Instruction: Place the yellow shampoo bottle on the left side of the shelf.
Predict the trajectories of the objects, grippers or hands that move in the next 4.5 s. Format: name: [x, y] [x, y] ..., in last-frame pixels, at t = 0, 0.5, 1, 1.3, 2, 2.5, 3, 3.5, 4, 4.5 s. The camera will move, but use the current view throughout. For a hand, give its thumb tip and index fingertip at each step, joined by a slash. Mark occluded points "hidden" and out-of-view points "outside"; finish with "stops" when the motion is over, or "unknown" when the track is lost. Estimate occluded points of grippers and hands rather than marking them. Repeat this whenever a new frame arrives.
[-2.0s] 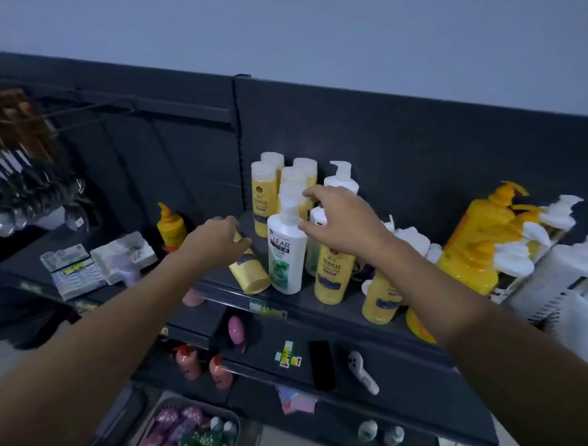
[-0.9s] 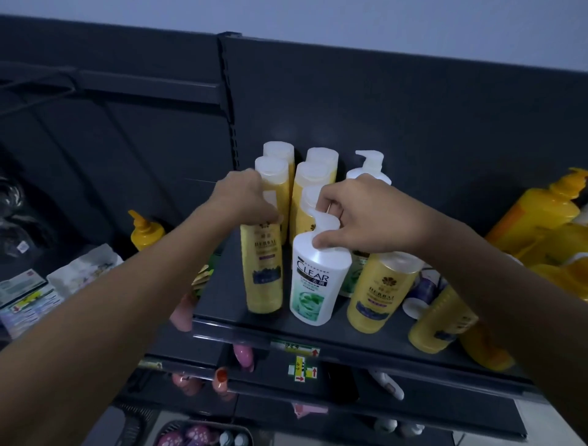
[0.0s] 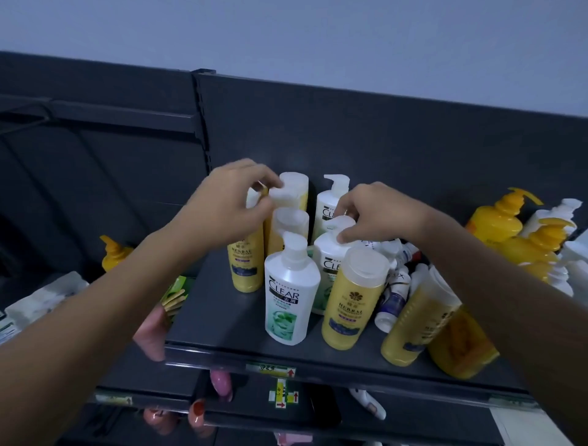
yellow shampoo bottle: [354, 300] [352, 301] [413, 268] [441, 243] [239, 285] [228, 297] [235, 297] [235, 297] [229, 294] [223, 295]
yellow shampoo bottle: [420, 318] [420, 318] [420, 318] [420, 318] hidden hidden [431, 318] [421, 330] [307, 300] [284, 293]
white CLEAR pump bottle: [290, 296] [290, 298] [335, 312] [345, 317] [338, 318] [338, 318] [346, 311] [358, 305] stops
white CLEAR pump bottle: [331, 262] [324, 286] stops
left hand: [267, 197]/[280, 185] [305, 258]/[308, 235] [360, 267]/[354, 243] [369, 274]/[365, 233] [186, 277]/[180, 248] [247, 271]/[248, 226] [367, 265]/[376, 238] [385, 260]/[381, 239] [250, 250]/[254, 218] [223, 266]/[236, 234]
right hand: [336, 237]/[333, 217] [350, 294]/[367, 265] [426, 254]/[420, 218] [470, 221]/[458, 182] [225, 270]/[230, 225] [284, 269]/[286, 227] [463, 300]/[431, 266] [448, 317]/[422, 282] [324, 276]/[304, 241] [285, 269]/[274, 241]

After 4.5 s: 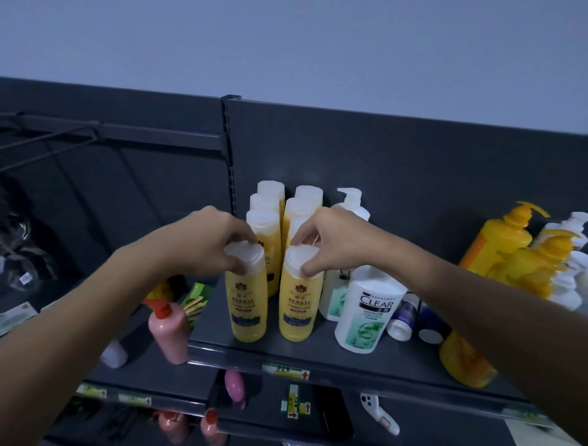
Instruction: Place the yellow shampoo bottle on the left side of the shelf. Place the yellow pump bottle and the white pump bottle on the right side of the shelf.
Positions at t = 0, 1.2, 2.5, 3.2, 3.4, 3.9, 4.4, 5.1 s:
yellow shampoo bottle: [300, 294] [312, 284] stops
white CLEAR pump bottle: [369, 309] [369, 309] [365, 304] [357, 304] stops
white CLEAR pump bottle: [336, 287] [348, 268] [370, 267] stops
white CLEAR pump bottle: hidden [373, 258] [368, 241] stops
yellow pump bottle: [492, 340] [492, 340] [492, 340] [492, 340] [490, 336] [490, 330] [534, 328] [583, 333]
white pump bottle with gold label: [565, 309] [565, 309] [565, 309] [565, 309] [565, 309] outside outside outside
left hand: [247, 268]/[258, 240] [369, 241]/[363, 230] [391, 265]/[390, 250] [488, 282]/[470, 259] outside/[553, 262] [569, 279]/[548, 267] outside/[575, 260] outside
right hand: [302, 271]/[292, 246] [404, 260]/[410, 261] [410, 237]/[409, 224] [554, 284]/[538, 264] [572, 269]/[561, 252] outside outside [580, 303]/outside

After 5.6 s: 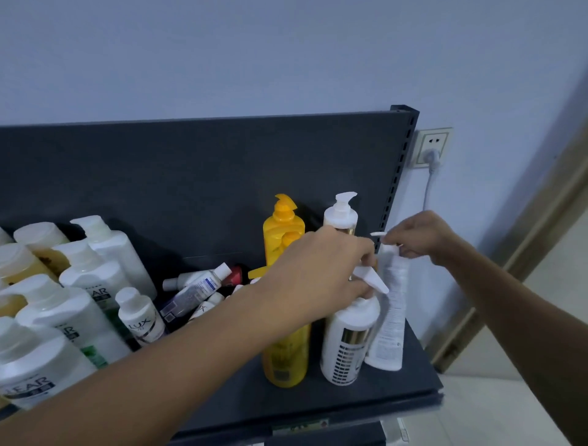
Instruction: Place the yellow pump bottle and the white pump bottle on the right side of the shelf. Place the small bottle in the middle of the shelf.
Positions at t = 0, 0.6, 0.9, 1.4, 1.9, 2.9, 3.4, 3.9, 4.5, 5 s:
yellow pump bottle: [286, 345] [286, 345] [286, 345] [286, 345] [283, 338] [308, 333] stops
white pump bottle with gold label: [349, 336] [351, 338] [360, 341] [386, 345] [377, 334] stops
white pump bottle with gold label: [389, 311] [361, 253] [350, 243] [344, 294] [339, 304] [350, 285] stops
small white and purple LUX bottle: [141, 318] [141, 318] [141, 318] [141, 318] [141, 318] [141, 318] [139, 331] [131, 344] [121, 355] [123, 355]
small white and blue Dove bottle: [195, 293] [195, 293] [195, 293] [195, 293] hidden hidden [191, 291] [213, 287] [180, 298] [179, 338]
left hand: [371, 286]/[367, 266] [360, 279]/[368, 258] [377, 281]/[382, 262] [389, 292]/[397, 260] [292, 302]/[285, 261] [206, 273]/[201, 253] [126, 299]/[137, 281] [110, 309]/[120, 298] [102, 317]/[114, 301] [98, 312]/[108, 301]
right hand: [386, 242]/[395, 247] [361, 231]/[360, 220] [349, 232]/[348, 220] [350, 200]/[348, 195] [340, 254]/[341, 242] [287, 235]/[303, 213] [192, 300]/[202, 295] [214, 266]/[221, 275] [171, 280]/[154, 269] [168, 313]/[139, 318]

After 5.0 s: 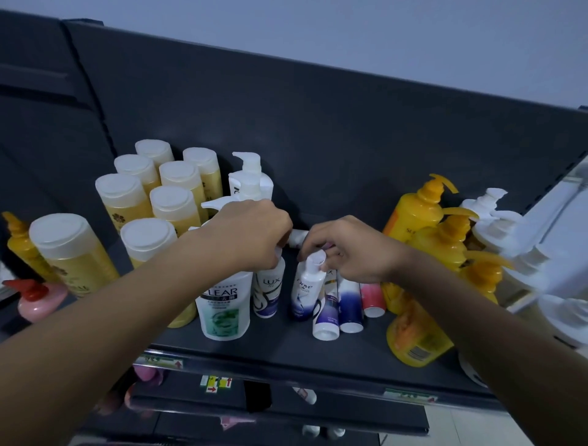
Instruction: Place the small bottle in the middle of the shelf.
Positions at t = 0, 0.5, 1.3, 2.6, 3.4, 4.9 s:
small white and purple LUX bottle: [327, 308] [327, 308] [327, 308] [288, 246] [277, 247] [277, 247]
small white and blue Dove bottle: [350, 303] [350, 303] [350, 303] [331, 246] [322, 253] [322, 253]
small white and pink bottle: [372, 296] [372, 296] [372, 296] [372, 296] [371, 283] [367, 311]
small white and pink bottle: [303, 239] [327, 242] [334, 244] [318, 241] [318, 241] [332, 226]
left hand: [277, 244]/[280, 236] [317, 276]/[316, 250] [326, 256]/[320, 247] [299, 219]/[295, 213] [295, 208]/[297, 209] [311, 220]/[308, 210]
right hand: [327, 261]/[303, 259] [348, 253]/[340, 241] [358, 246]/[350, 245] [334, 231]/[337, 225] [370, 230]/[372, 224] [362, 242]/[364, 234]

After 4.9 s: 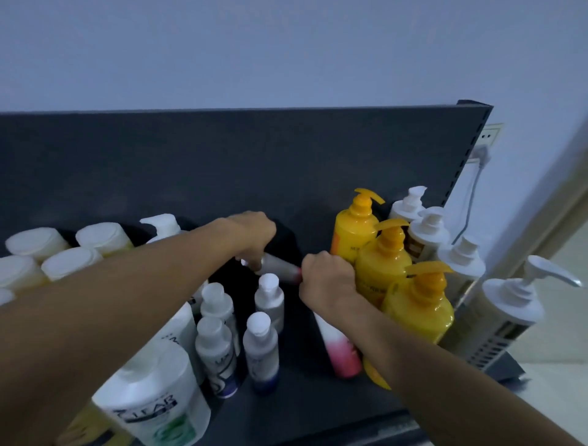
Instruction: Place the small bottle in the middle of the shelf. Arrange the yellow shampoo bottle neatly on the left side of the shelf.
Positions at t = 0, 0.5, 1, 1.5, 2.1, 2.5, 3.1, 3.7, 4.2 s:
yellow shampoo bottle: [20, 279] [20, 279] [20, 279] [20, 279] [20, 279] [20, 279] [20, 279] [20, 279] [44, 318]
yellow shampoo bottle: [83, 429] [83, 429] [83, 429] [83, 429] [83, 429] [51, 429] [74, 411] [69, 410] [65, 412]
small white and pink bottle: [337, 345] [346, 360] [326, 353] [322, 351] [316, 358] stops
small white and pink bottle: [276, 268] [304, 290] [312, 310] [309, 299] stops
left hand: [252, 267]/[246, 258] [310, 258]/[314, 249] [305, 291]/[322, 286] [284, 265]/[316, 263] [74, 340]/[92, 308] outside outside outside outside
right hand: [311, 276]/[311, 265] [334, 306]/[332, 289] [346, 323]/[344, 320] [326, 318]/[306, 292] [180, 320]/[173, 280] outside outside/[6, 348] outside/[10, 346] [39, 329]/[36, 289]

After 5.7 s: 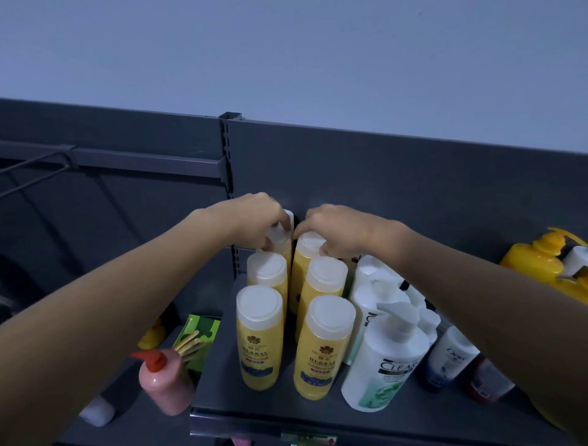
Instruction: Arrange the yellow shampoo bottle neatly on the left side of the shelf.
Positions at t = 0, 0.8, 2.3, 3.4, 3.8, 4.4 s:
yellow shampoo bottle: [308, 256] [317, 253] [325, 250] hidden hidden hidden
white CLEAR pump bottle: [370, 311] [370, 311] [370, 311] [366, 301] [367, 300] [384, 303]
left hand: [273, 244]/[291, 227] [270, 244]/[292, 229] [317, 215]/[322, 210] [401, 283]/[411, 283] [403, 283]/[413, 277] [371, 229]/[377, 220]
right hand: [322, 245]/[292, 232] [329, 246]/[300, 232] [364, 228]/[334, 215] [397, 328]/[393, 306] [399, 331]/[403, 314] [417, 251]/[399, 240]

